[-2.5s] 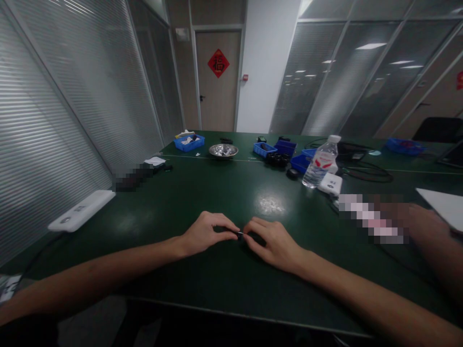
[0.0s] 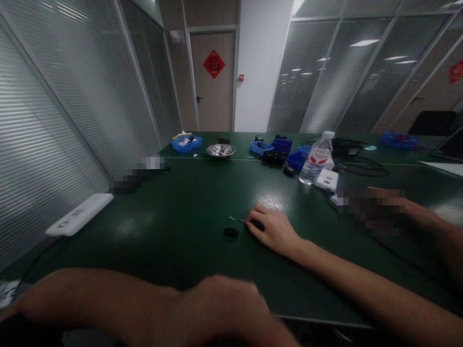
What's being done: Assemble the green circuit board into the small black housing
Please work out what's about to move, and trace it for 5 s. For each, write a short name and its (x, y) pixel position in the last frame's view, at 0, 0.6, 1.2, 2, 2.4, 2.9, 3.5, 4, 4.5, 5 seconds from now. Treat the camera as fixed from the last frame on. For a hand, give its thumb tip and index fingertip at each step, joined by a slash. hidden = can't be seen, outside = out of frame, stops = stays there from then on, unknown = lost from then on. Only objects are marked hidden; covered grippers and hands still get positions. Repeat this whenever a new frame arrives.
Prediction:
small black housing: (231, 232) (233, 227) (188, 205) (151, 185) (150, 186) hidden hidden hidden (237, 227) (238, 229)
green circuit board: (232, 219) hidden hidden hidden hidden hidden hidden hidden (237, 224) (239, 226)
left hand: outside (235, 233)/(240, 224) (189, 194)/(194, 188) (150, 187)/(153, 185) (150, 186)/(151, 186) (150, 185)/(150, 186) (161, 187)/(163, 187) (234, 231)/(244, 228) (228, 223)/(237, 225) (234, 230)/(239, 229)

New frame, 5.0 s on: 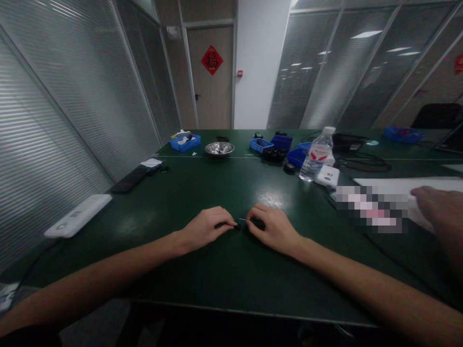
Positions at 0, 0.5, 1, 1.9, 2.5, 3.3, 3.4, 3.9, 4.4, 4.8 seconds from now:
left hand: (232, 229)/(238, 228) (233, 230)/(238, 222) (232, 226)/(235, 222) (234, 229)/(238, 223) (234, 228)/(240, 222) (237, 237)/(243, 232) (236, 237)/(243, 229) (236, 226)/(247, 220) (233, 219)/(242, 214) (236, 235)/(239, 231)
right hand: (249, 222)/(249, 222) (250, 226)/(248, 225) (248, 226)/(248, 225) (248, 228)/(246, 228) (247, 229)/(246, 231) (245, 234)/(243, 235) (245, 233)/(242, 233) (247, 223)/(245, 221) (252, 220)/(254, 221) (252, 220)/(253, 222)

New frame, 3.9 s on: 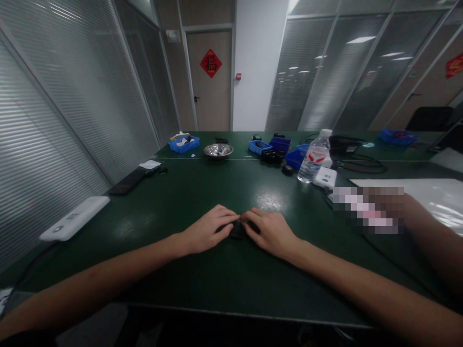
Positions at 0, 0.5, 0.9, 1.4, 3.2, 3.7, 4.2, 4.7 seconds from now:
small black housing: (236, 234) (236, 234) (236, 232) (231, 229) (151, 187) stops
left hand: (235, 228)/(246, 222) (232, 221)/(241, 215) (235, 237)/(238, 233) (227, 234)/(230, 204) (152, 188)/(151, 185) (151, 187)/(152, 187) stops

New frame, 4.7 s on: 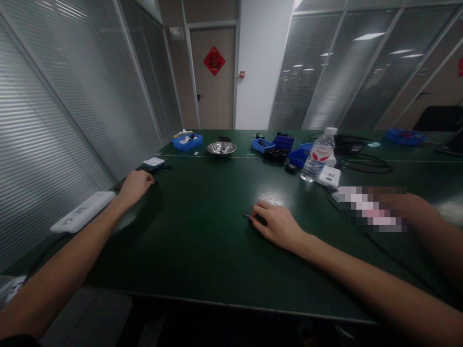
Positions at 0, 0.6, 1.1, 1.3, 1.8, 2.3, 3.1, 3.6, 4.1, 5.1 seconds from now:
small black housing: (155, 182) (229, 214) (237, 220) (237, 220) (238, 219) (237, 219) (238, 221) (237, 223) (239, 220) (241, 227)
thin metal hand tool: (248, 216) (249, 216) (249, 216) (247, 217) (247, 218) (247, 218) (247, 220) (245, 222) (245, 220) (245, 225)
left hand: (152, 182)/(154, 183) (222, 219)/(231, 214) (230, 222)/(239, 220) (228, 222)/(238, 220) (229, 222)/(238, 219) (232, 224)/(237, 220) (233, 223)/(238, 221) (235, 227)/(239, 221) (234, 222)/(239, 217) (237, 228)/(245, 225)
right hand: (253, 219)/(254, 219) (254, 219)/(255, 219) (253, 218)/(253, 218) (252, 220)/(251, 220) (251, 222)/(252, 223) (252, 222)/(253, 224) (253, 224)/(253, 225) (251, 226)/(249, 227) (249, 223)/(249, 227) (248, 228)/(245, 228)

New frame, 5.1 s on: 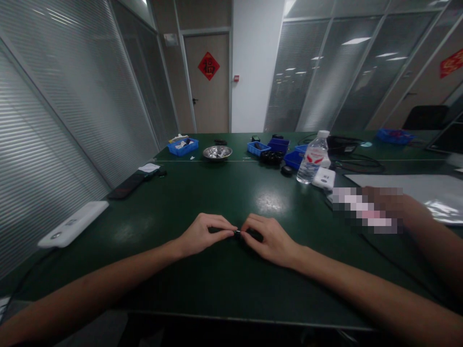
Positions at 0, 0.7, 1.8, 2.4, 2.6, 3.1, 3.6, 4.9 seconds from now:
small black housing: (237, 234) (236, 236) (232, 236) (226, 228) (225, 225) (178, 207) (144, 193) (144, 193)
thin metal hand tool: (241, 232) (240, 232) (244, 223) stops
left hand: (233, 236)/(241, 232) (233, 235)/(238, 230) (217, 221)/(220, 204) (227, 233)/(228, 228) (223, 229)/(227, 224) (149, 196)/(153, 193) (142, 194)/(143, 190) (142, 194)/(143, 194)
right hand: (245, 236)/(242, 236) (244, 236)/(242, 236) (249, 226)/(250, 227) stops

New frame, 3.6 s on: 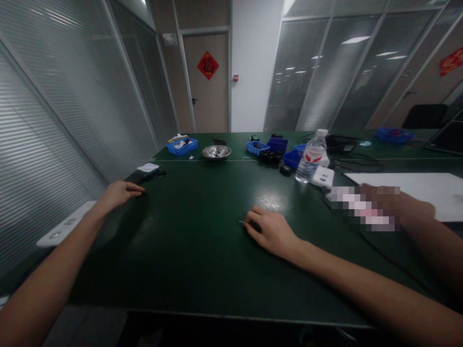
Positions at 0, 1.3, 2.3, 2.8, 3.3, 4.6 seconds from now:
small black housing: (143, 193) (143, 193) (232, 229) (229, 229) (232, 230) (230, 223)
left hand: (141, 193)/(142, 190) (140, 193)/(142, 193) (231, 233)/(231, 231) (229, 235)/(232, 223) (229, 233)/(235, 225) (228, 225)/(234, 218)

